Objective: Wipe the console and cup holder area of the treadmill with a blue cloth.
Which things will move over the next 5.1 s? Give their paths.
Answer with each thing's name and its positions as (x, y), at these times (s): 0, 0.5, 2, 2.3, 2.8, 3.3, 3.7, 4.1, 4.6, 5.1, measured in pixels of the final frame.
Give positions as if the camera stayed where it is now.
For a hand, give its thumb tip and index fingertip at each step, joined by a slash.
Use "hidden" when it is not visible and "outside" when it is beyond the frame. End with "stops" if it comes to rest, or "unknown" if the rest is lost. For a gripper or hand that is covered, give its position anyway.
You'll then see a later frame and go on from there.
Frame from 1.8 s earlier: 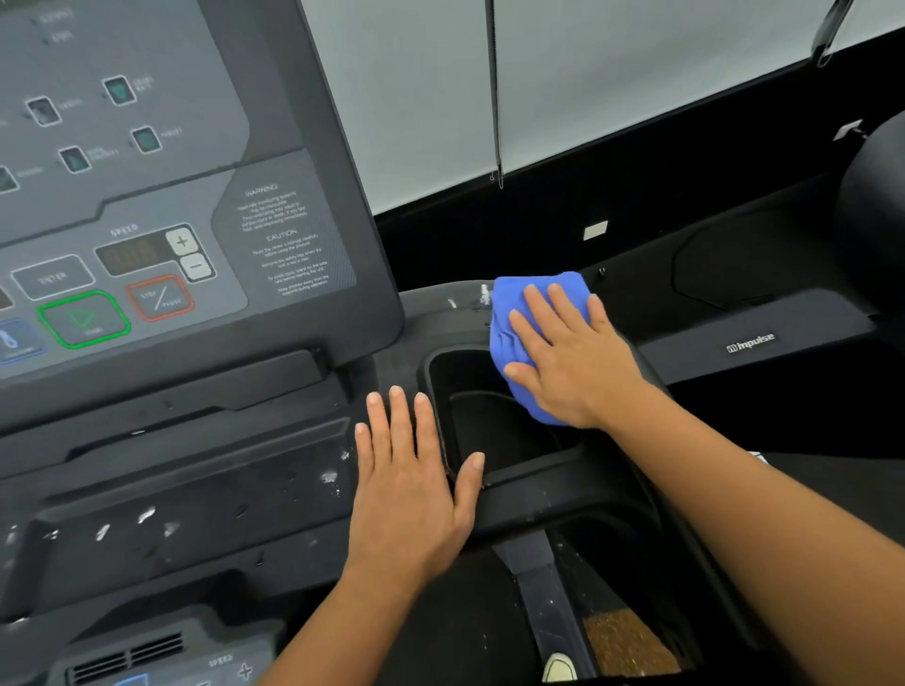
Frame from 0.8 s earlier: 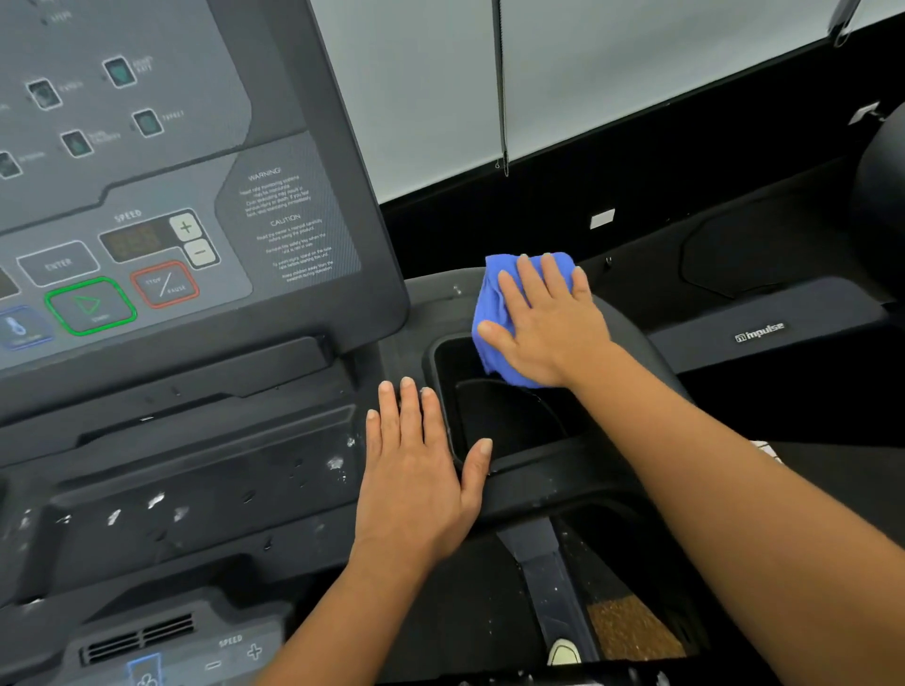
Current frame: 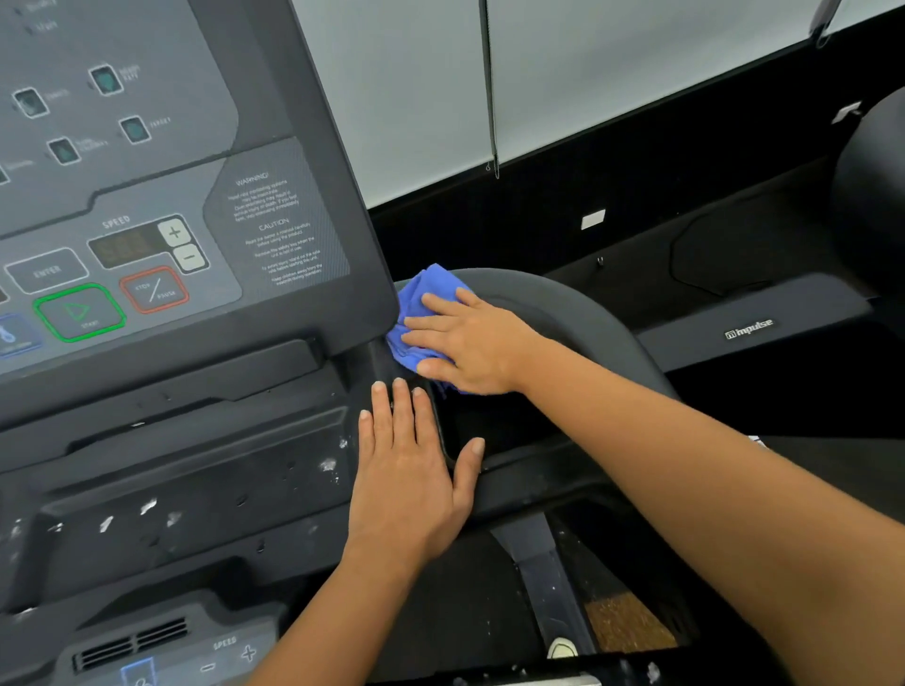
blue cloth: (436, 320) (521, 332) (619, 428) (622, 437) (560, 449) (542, 465) (564, 456) (569, 462) (557, 449) (593, 441)
left hand: (473, 436)/(414, 384) (474, 437)/(414, 383) (455, 444)/(415, 388) (446, 454)/(415, 396) (444, 452)/(414, 398) (432, 462)/(411, 406) (433, 466)/(413, 408) (431, 465)/(411, 407) (429, 471)/(397, 406) (431, 470)/(401, 404)
right hand: (416, 362)/(401, 328) (468, 351)/(487, 297) (557, 445)/(587, 387) (576, 452)/(593, 402) (505, 503)/(505, 422) (516, 517)/(483, 462) (540, 496)/(518, 437) (549, 477)/(537, 433) (536, 458)/(549, 419) (577, 410)/(568, 366)

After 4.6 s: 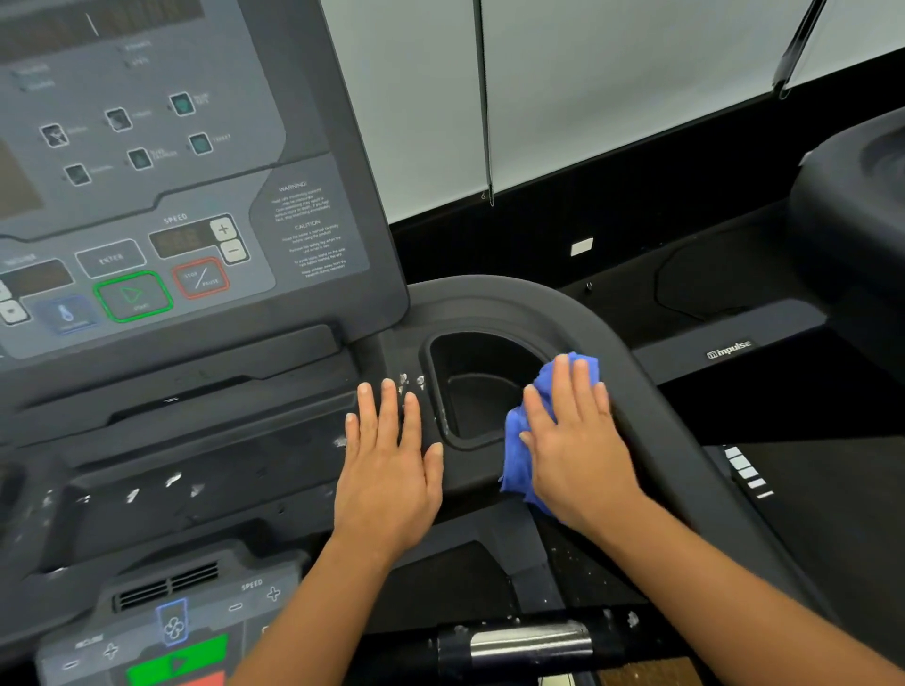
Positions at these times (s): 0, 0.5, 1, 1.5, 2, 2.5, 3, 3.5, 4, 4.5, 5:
blue cloth: (547, 427) (578, 410) (568, 422) (497, 445) (453, 438) (429, 432) (428, 442) (422, 425) (411, 419) (411, 441) (422, 468)
left hand: (435, 439)/(407, 387) (438, 437)/(410, 384) (622, 440)/(590, 363) (540, 474)/(512, 414) (492, 449)/(436, 415) (478, 442)/(419, 394) (477, 447)/(422, 399) (469, 430)/(413, 387) (450, 420)/(387, 386) (459, 444)/(414, 397) (477, 477)/(425, 429)
right hand: (529, 433)/(541, 403) (564, 380)/(556, 349) (624, 392)/(592, 373) (594, 409)/(594, 353) (575, 408)/(600, 398) (565, 428)/(579, 408) (536, 424)/(560, 374) (535, 426)/(550, 381) (536, 422)/(550, 371) (534, 426)/(551, 377) (533, 426)/(555, 383)

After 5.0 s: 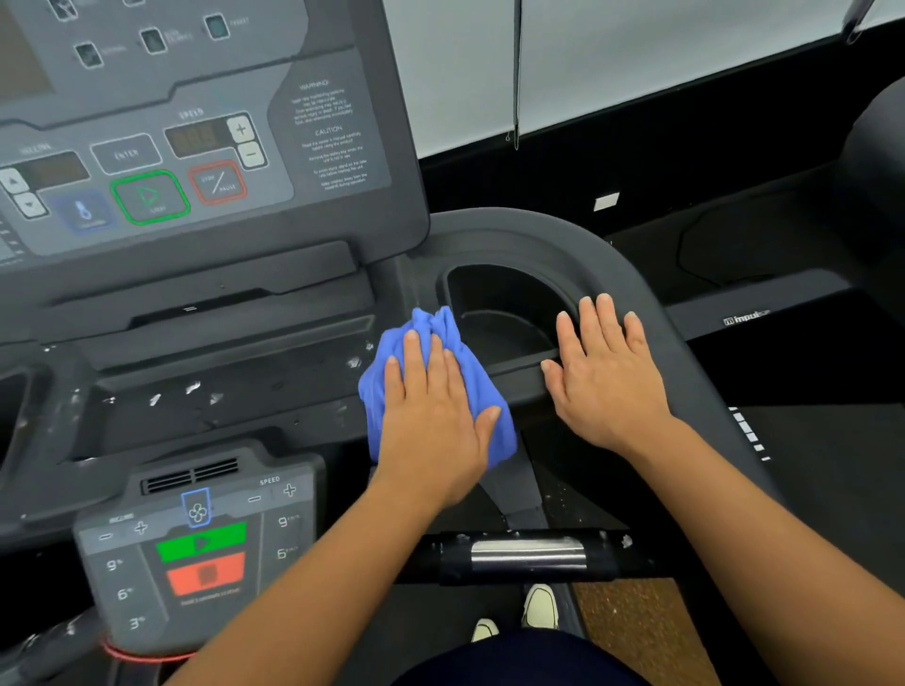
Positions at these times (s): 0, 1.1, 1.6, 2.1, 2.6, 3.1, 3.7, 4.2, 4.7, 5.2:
blue cloth: (434, 390) (405, 378) (398, 381) (384, 374) (345, 375) (390, 366) (411, 323) (342, 374) (343, 385) (359, 389)
left hand: (488, 402)/(439, 355) (441, 379)/(385, 354) (432, 380)/(381, 348) (423, 367)/(360, 343) (380, 351)/(303, 353) (429, 357)/(381, 316) (455, 310)/(413, 278) (379, 349)/(315, 344) (387, 363)/(323, 352) (357, 390)/(369, 384)
right hand: (548, 357)/(572, 320) (550, 354)/(568, 307) (550, 357)/(569, 315) (545, 357)/(563, 308) (546, 356)/(562, 307) (545, 355)/(561, 312) (547, 354)/(562, 307) (547, 362)/(567, 330) (528, 355)/(547, 302) (342, 381)/(325, 338)

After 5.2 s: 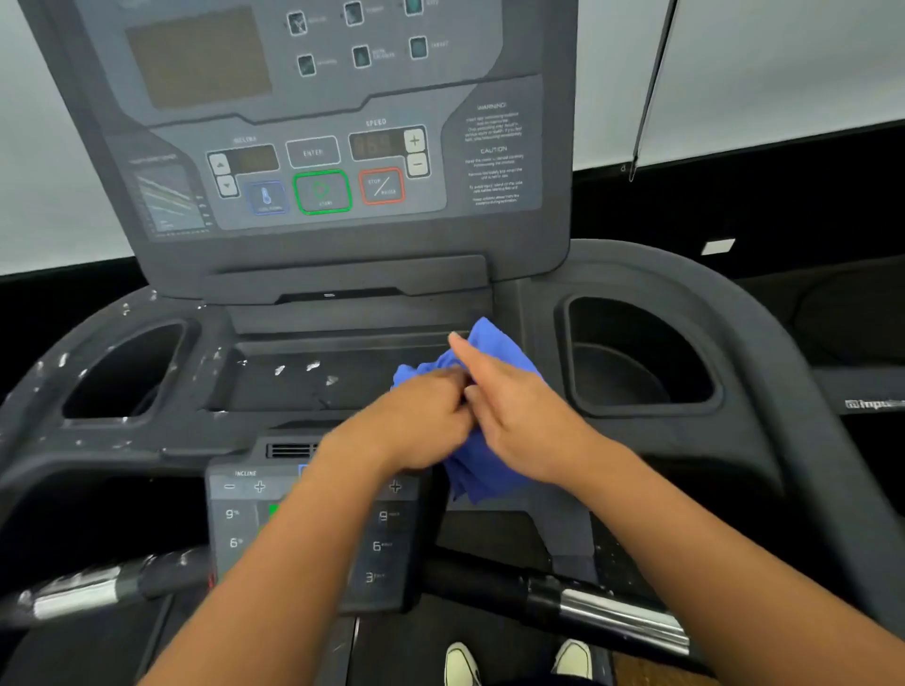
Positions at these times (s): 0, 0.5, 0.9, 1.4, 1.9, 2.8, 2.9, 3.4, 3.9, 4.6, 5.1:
blue cloth: (474, 403) (438, 402) (427, 403) (395, 397) (373, 393) (356, 375) (372, 385) (375, 388) (356, 378) (309, 369) (281, 371)
left hand: (471, 403)/(479, 398) (330, 426)/(323, 406) (320, 442)/(316, 406) (298, 458)/(308, 415) (296, 462)/(305, 412) (271, 450)/(265, 409) (271, 450)/(267, 410) (275, 449)/(266, 415) (276, 452)/(268, 414) (268, 461)/(266, 429) (267, 461)/(263, 430)
right hand: (464, 392)/(451, 347) (408, 424)/(394, 403) (385, 410)/(373, 408) (373, 407)/(350, 400) (357, 403)/(341, 400) (308, 405)/(304, 386) (337, 406)/(330, 392) (335, 404)/(328, 398) (321, 400)/(308, 374) (271, 400)/(267, 359) (239, 400)/(242, 364)

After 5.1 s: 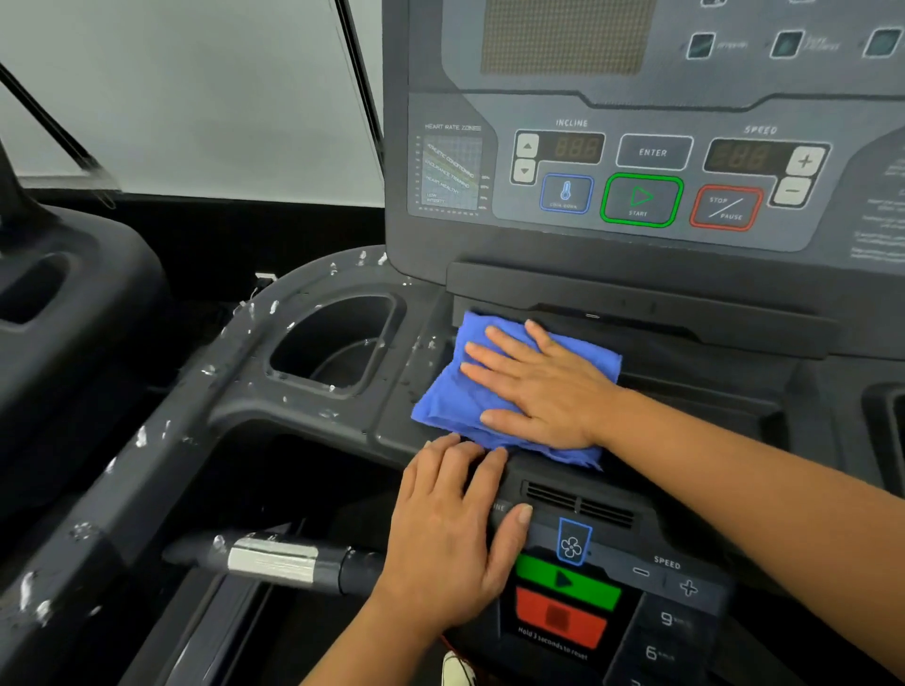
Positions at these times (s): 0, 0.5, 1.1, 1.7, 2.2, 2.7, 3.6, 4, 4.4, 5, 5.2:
blue cloth: (519, 388) (501, 381) (512, 396) (539, 400) (517, 401) (493, 396) (446, 400) (433, 386) (435, 383) (428, 398) (428, 376)
left hand: (521, 500)/(498, 453) (522, 499)/(494, 457) (480, 537)/(462, 452) (455, 535)/(437, 457) (441, 526)/(426, 448) (421, 499)/(401, 425) (406, 482)/(366, 415) (399, 473)/(364, 419) (396, 472)/(359, 418) (390, 470)/(345, 419) (388, 467)/(343, 419)
right hand: (488, 415)/(461, 364) (471, 403)/(453, 346) (478, 427)/(451, 389) (504, 429)/(475, 385) (479, 420)/(447, 386) (453, 426)/(426, 382) (402, 430)/(391, 378) (384, 398)/(395, 349) (377, 389)/(394, 334) (387, 413)/(377, 379) (374, 377)/(388, 324)

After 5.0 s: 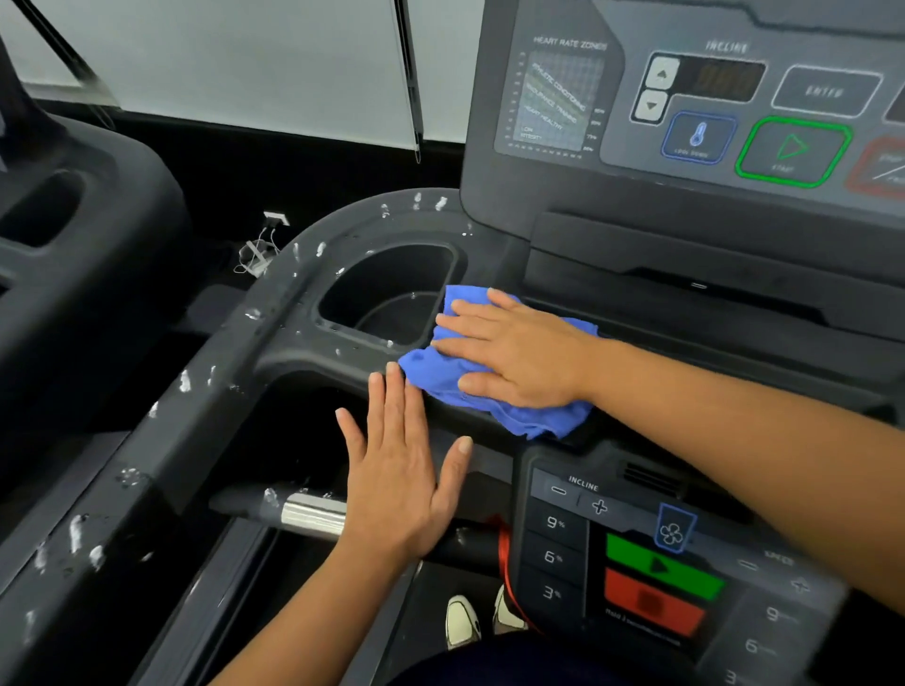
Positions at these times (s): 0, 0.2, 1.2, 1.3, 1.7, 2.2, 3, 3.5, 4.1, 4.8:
blue cloth: (499, 362) (493, 337) (462, 351) (456, 368) (434, 361) (432, 360) (462, 349) (462, 338) (450, 359) (357, 353)
left hand: (464, 437)/(408, 378) (462, 433)/(405, 378) (396, 406)/(362, 357) (392, 407)/(359, 355) (381, 409)/(355, 349) (353, 394)/(339, 339) (356, 393)/(343, 341) (355, 391)/(343, 340) (333, 367)/(323, 325) (289, 317)/(307, 351)
right hand: (460, 376)/(440, 337) (437, 335)/(450, 278) (391, 357)/(396, 295) (405, 396)/(383, 347) (383, 403)/(361, 338) (381, 394)/(361, 335) (417, 354)/(435, 293) (404, 337)/(432, 278) (403, 378)/(420, 307) (302, 363)/(306, 304)

